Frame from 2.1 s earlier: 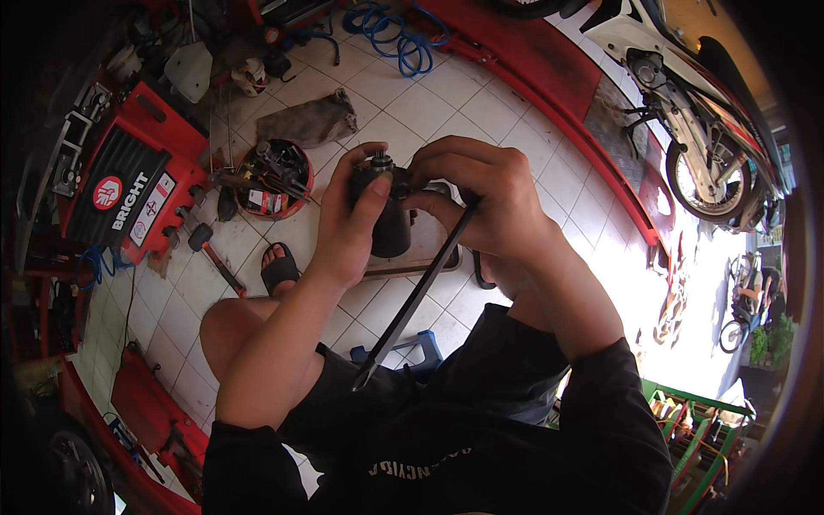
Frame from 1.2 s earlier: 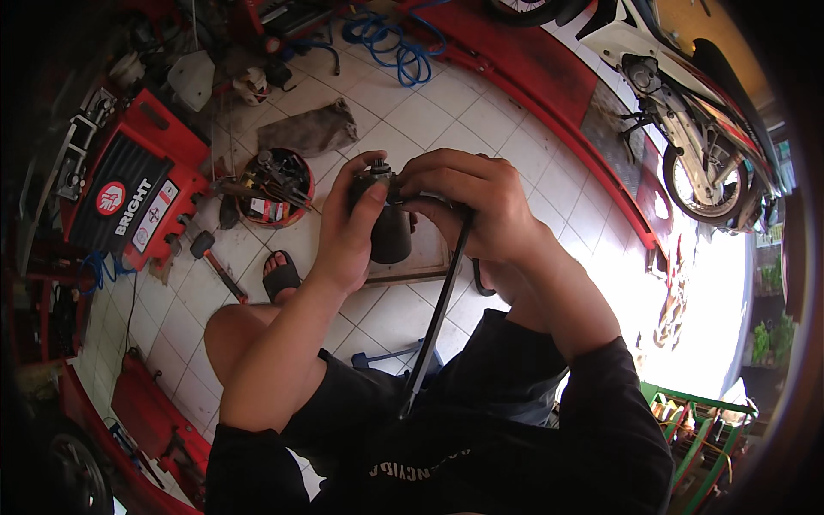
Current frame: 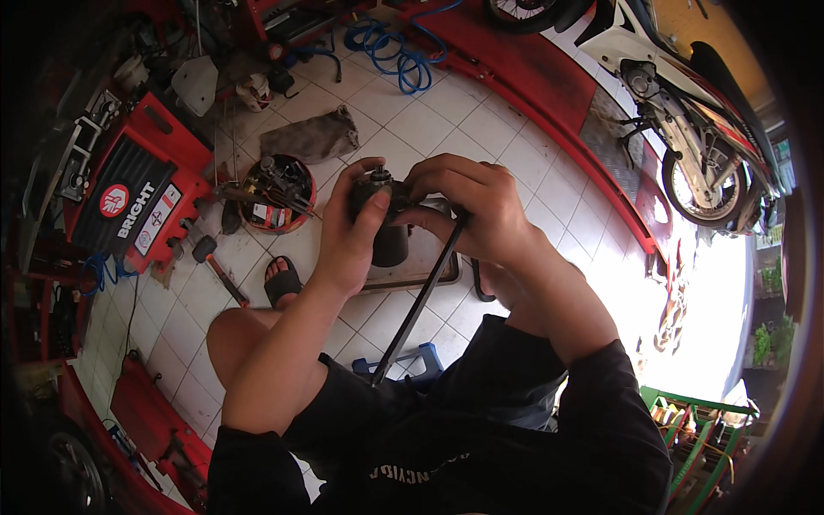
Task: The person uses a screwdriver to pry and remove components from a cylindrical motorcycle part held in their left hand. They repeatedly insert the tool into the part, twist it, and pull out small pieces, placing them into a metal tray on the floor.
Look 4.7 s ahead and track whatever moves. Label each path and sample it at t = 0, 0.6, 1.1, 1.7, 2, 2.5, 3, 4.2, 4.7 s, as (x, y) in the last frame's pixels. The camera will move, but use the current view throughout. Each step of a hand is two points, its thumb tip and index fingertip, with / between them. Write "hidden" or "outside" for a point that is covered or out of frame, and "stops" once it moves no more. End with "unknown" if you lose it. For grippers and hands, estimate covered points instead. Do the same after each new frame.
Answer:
dark cylindrical starter motor: (385, 220) (373, 213) (364, 209) (372, 215) (377, 219) (379, 219) (377, 220) (395, 234) (396, 235)
long red-handled screwdriver: (449, 245) (477, 142) (487, 142) (525, 111) (540, 121) (526, 126) (520, 123) (485, 116) (500, 128)
left hand: (384, 190)/(382, 163) (351, 171)/(366, 171) (340, 167)/(355, 177) (351, 174)/(369, 182) (360, 176)/(374, 185) (363, 177)/(374, 186) (363, 180)/(371, 185) (380, 191)/(393, 203) (381, 189)/(390, 203)
right hand: (410, 222)/(420, 193) (436, 138)/(461, 113) (485, 121)/(465, 89) (507, 106)/(478, 90) (505, 127)/(487, 122) (491, 134)/(474, 129) (482, 132)/(469, 127) (461, 152)/(449, 130) (469, 160)/(458, 152)

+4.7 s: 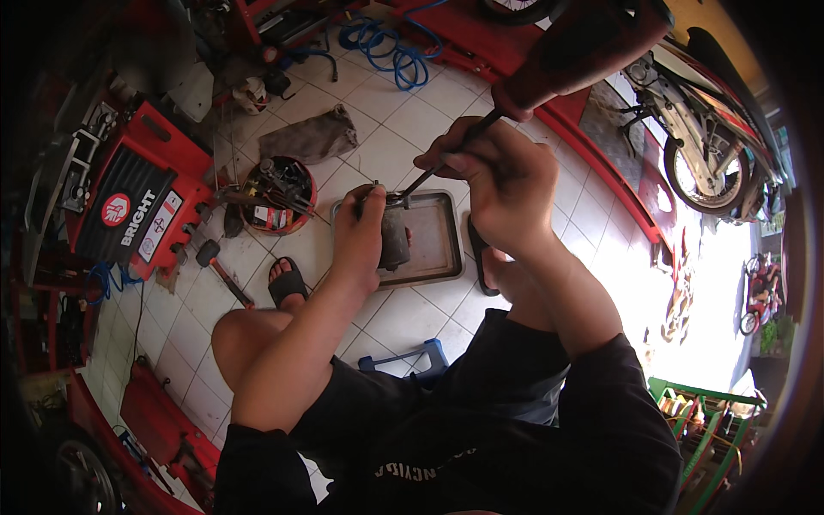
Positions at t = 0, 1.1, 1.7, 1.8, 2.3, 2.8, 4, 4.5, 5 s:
dark cylindrical starter motor: (393, 233) (401, 243) (405, 241) (403, 239) (399, 244) (403, 256) (413, 248) (414, 249) (402, 241)
long red-handled screwdriver: (489, 120) (562, 256) (587, 269) (583, 263) (547, 227) (551, 195) (529, 235) (548, 222) (539, 199)
left hand: (376, 188)/(386, 201) (387, 195)/(398, 205) (396, 194)/(404, 201) (392, 193)/(399, 201) (392, 197)/(398, 207) (405, 211)/(406, 216) (415, 207)/(415, 210) (414, 209)/(414, 210) (395, 193)/(405, 206)
right hand: (460, 154)/(447, 146) (591, 376)/(659, 52) unknown

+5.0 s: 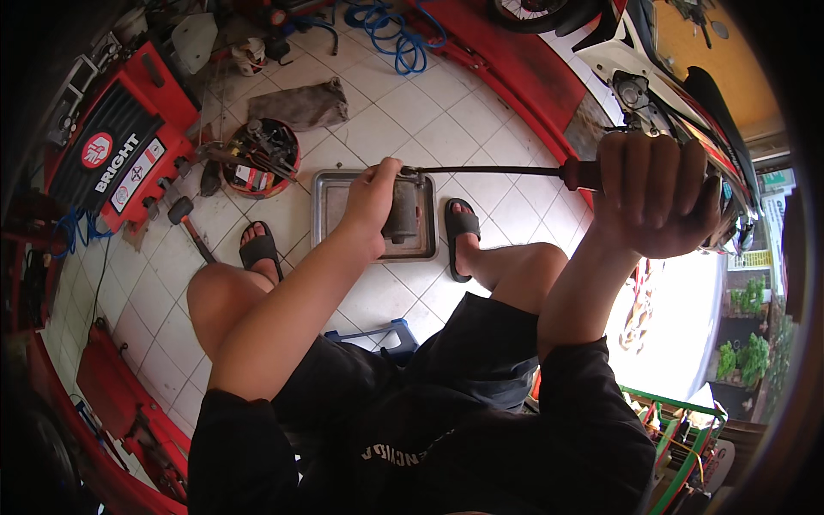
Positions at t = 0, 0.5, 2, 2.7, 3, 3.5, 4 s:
dark cylindrical starter motor: (402, 206) (300, 131) (347, 175) (373, 189) (384, 191) stops
long red-handled screwdriver: (559, 171) (456, 169) (454, 129) (478, 132) (466, 136) (443, 154) (433, 160)
left hand: (404, 158)/(408, 173) (269, 94)/(301, 100) (335, 126)/(353, 143) (374, 145)/(386, 163) (385, 144)/(396, 161) (367, 127)/(397, 148) (366, 133)/(392, 153)
right hand: (726, 185)/(694, 214) (438, 170)/(447, 174) (428, 124)/(425, 121) (441, 131)/(437, 121) (426, 148)/(427, 138) (401, 178)/(407, 147) (397, 178)/(405, 149)

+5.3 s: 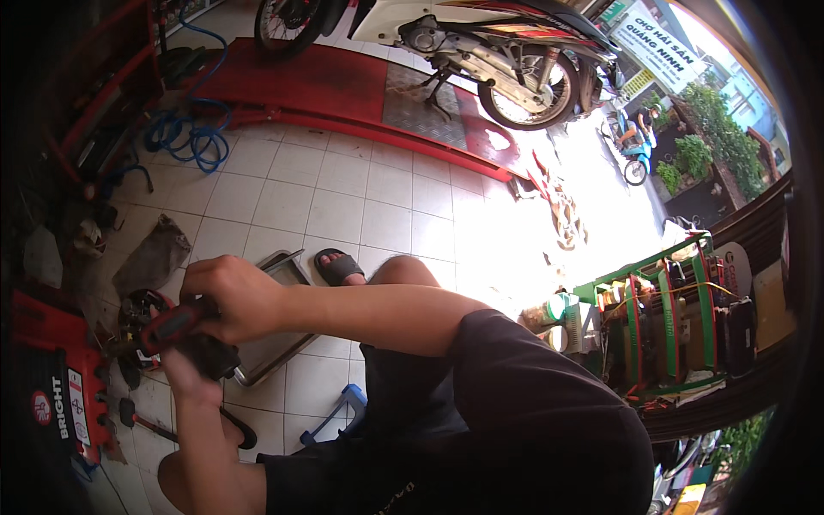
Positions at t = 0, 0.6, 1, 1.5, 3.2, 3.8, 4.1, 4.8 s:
dark cylindrical starter motor: (206, 351) (204, 346) (206, 347) (204, 347) (189, 330) (186, 333) (200, 331) (205, 332)
long red-handled screwdriver: (201, 309) (184, 311) (183, 311) hidden (242, 186) (257, 166) (248, 204) (249, 212)
left hand: (151, 311)/(189, 294) (156, 307)/(186, 307) (154, 308)/(183, 318) (158, 311)/(185, 300) (133, 300)/(171, 294) (139, 304)/(173, 302) (163, 295)/(178, 302) (169, 296)/(182, 302)

